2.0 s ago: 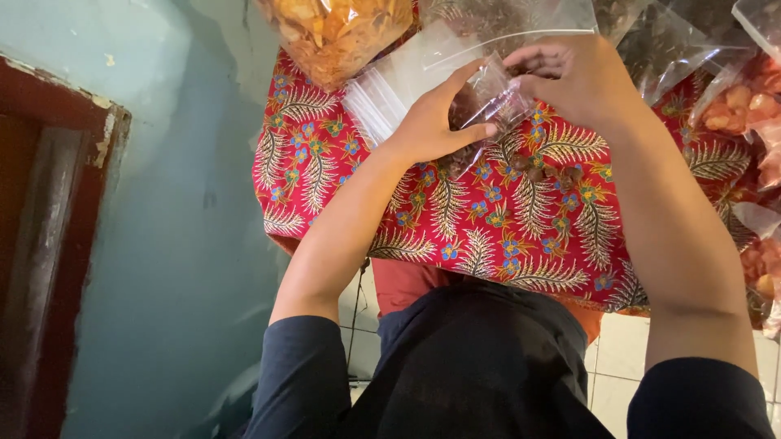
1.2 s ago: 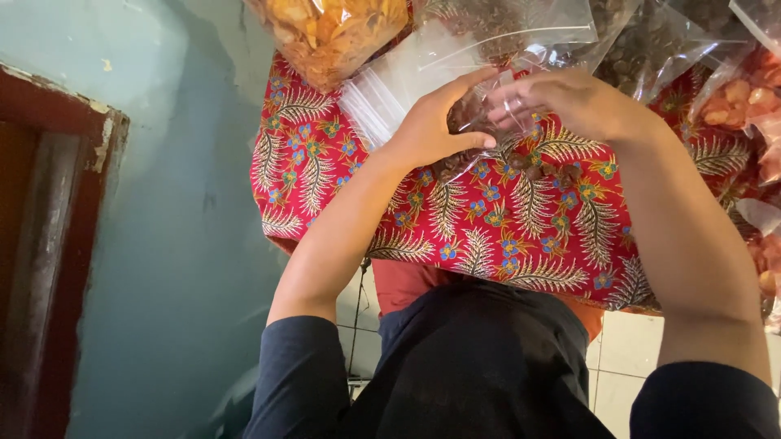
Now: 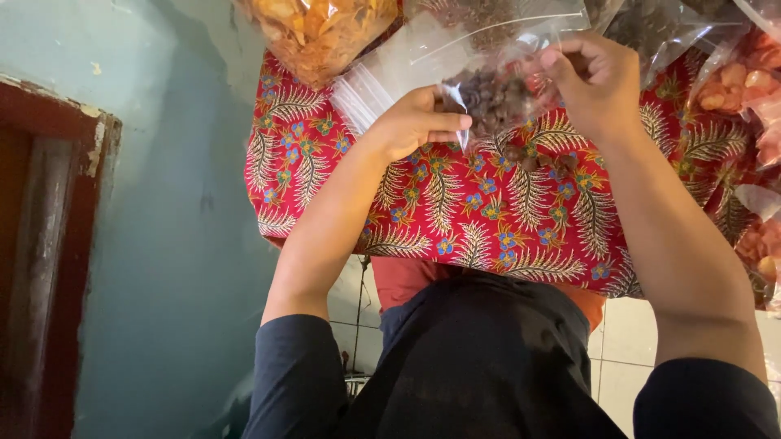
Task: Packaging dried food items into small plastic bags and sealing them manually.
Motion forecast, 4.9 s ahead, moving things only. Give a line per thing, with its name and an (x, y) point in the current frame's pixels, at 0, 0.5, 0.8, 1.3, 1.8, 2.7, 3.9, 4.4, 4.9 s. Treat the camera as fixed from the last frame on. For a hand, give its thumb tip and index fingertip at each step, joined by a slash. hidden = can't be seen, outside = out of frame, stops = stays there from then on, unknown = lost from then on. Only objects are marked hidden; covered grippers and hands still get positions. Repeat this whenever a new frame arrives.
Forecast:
small clear zip bag of dark brown dried pieces: (498, 95) (491, 116) (498, 130) (482, 145) (477, 154) (478, 141) (471, 108) stops
left hand: (469, 125)/(469, 105) (472, 126)/(477, 114) (474, 132)/(483, 116) (493, 135)/(496, 119) (484, 132)/(493, 127) (485, 115)/(483, 82) (485, 133)/(467, 93) (483, 134)/(467, 88) (490, 137)/(468, 85)
right hand: (540, 50)/(538, 59) (523, 76)/(519, 86) (525, 82)/(520, 87) (501, 113)/(497, 111) (492, 136)/(483, 116) (498, 102)/(493, 102) (506, 65)/(493, 30) (479, 32)/(477, 32) (522, 57)/(461, 15)

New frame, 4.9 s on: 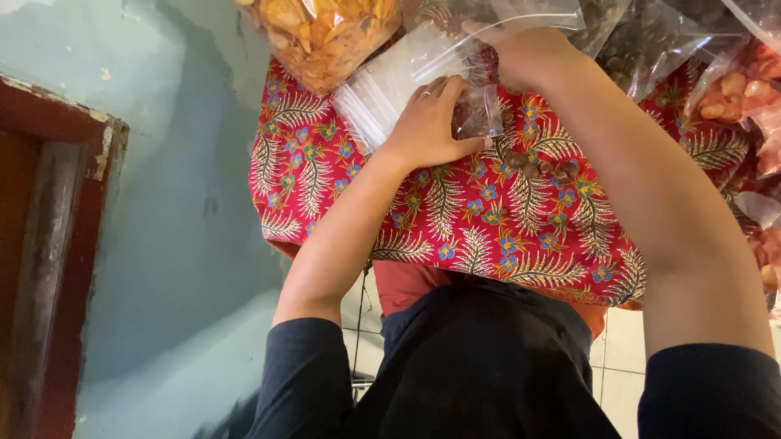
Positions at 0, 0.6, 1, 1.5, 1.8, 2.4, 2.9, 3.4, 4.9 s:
small clear zip bag of dark brown dried pieces: (473, 116) (475, 116) (475, 115) (475, 115) (475, 115) (476, 115) (475, 114) (473, 112) (457, 126)
left hand: (491, 145)/(469, 94) (494, 146)/(469, 96) (494, 145)/(468, 95) (493, 145)/(466, 94) (493, 146)/(467, 95) (495, 147)/(468, 94) (495, 148)/(467, 93) (495, 141)/(466, 90) (481, 127)/(489, 79)
right hand: (523, 67)/(463, 25) (520, 54)/(494, 49) (510, 46)/(485, 35) (521, 63)/(489, 36) (519, 61)/(487, 36) (516, 56)/(477, 46) (508, 47)/(480, 39) (491, 48)/(488, 35) (477, 90)/(463, 89)

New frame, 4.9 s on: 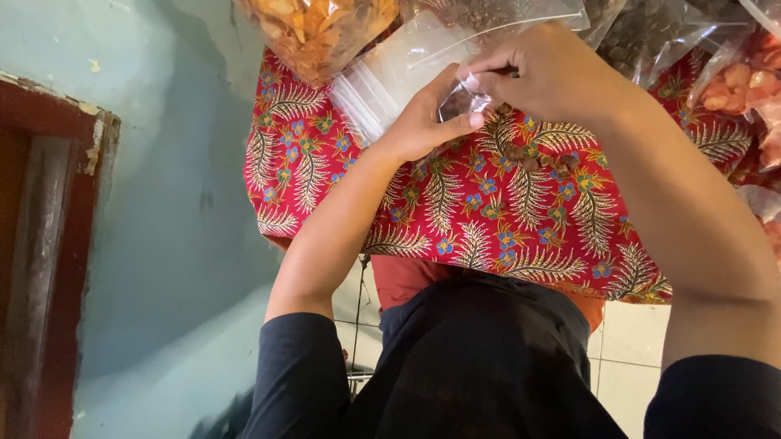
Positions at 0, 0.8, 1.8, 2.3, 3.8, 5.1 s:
small clear zip bag of dark brown dried pieces: (456, 116) (458, 122) (483, 118) (490, 116) (479, 128) (472, 136)
left hand: (481, 117)/(490, 66) (476, 123)/(492, 69) (481, 140)/(485, 114) (479, 142)/(479, 136) (477, 144)/(484, 124) (474, 110)/(474, 97)
right hand: (477, 79)/(462, 77) (487, 83)/(465, 92) (498, 84)/(499, 94) (509, 68)/(511, 86) (480, 100)/(483, 102) (484, 77)/(479, 100)

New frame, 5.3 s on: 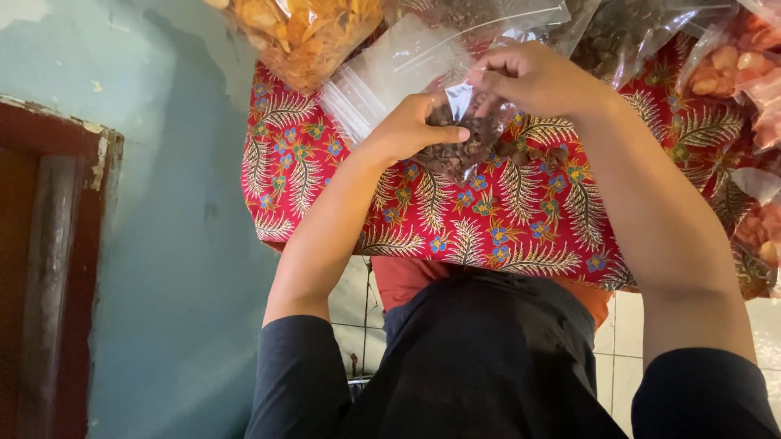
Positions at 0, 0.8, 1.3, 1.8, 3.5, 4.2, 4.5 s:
small clear zip bag of dark brown dried pieces: (461, 134) (460, 110) (464, 102) stops
left hand: (469, 134)/(461, 109) (478, 130)/(451, 52) (479, 125)/(450, 52) (475, 130)/(454, 64) (472, 132)/(454, 70) stops
right hand: (470, 78)/(466, 95) (459, 83)/(455, 92) (477, 71)/(462, 72) (499, 53)/(487, 52) (424, 11)/(437, 2) (498, 46)/(495, 57) (498, 62)/(454, 36)

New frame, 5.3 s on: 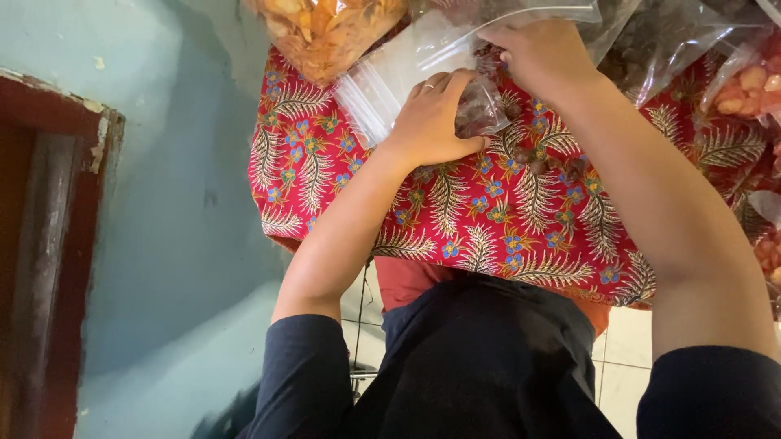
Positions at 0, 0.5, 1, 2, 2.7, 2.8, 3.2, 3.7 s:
left hand: (486, 143)/(476, 79) (487, 143)/(475, 77) (488, 134)/(472, 70) (490, 127)/(476, 66) (490, 133)/(473, 74) stops
right hand: (507, 55)/(483, 31) (521, 46)/(517, 55) (501, 42)/(494, 38) (488, 80)/(481, 80) (493, 47)/(484, 10) (478, 43)/(467, 6) (496, 28)/(484, 30) (480, 35)/(474, 21)

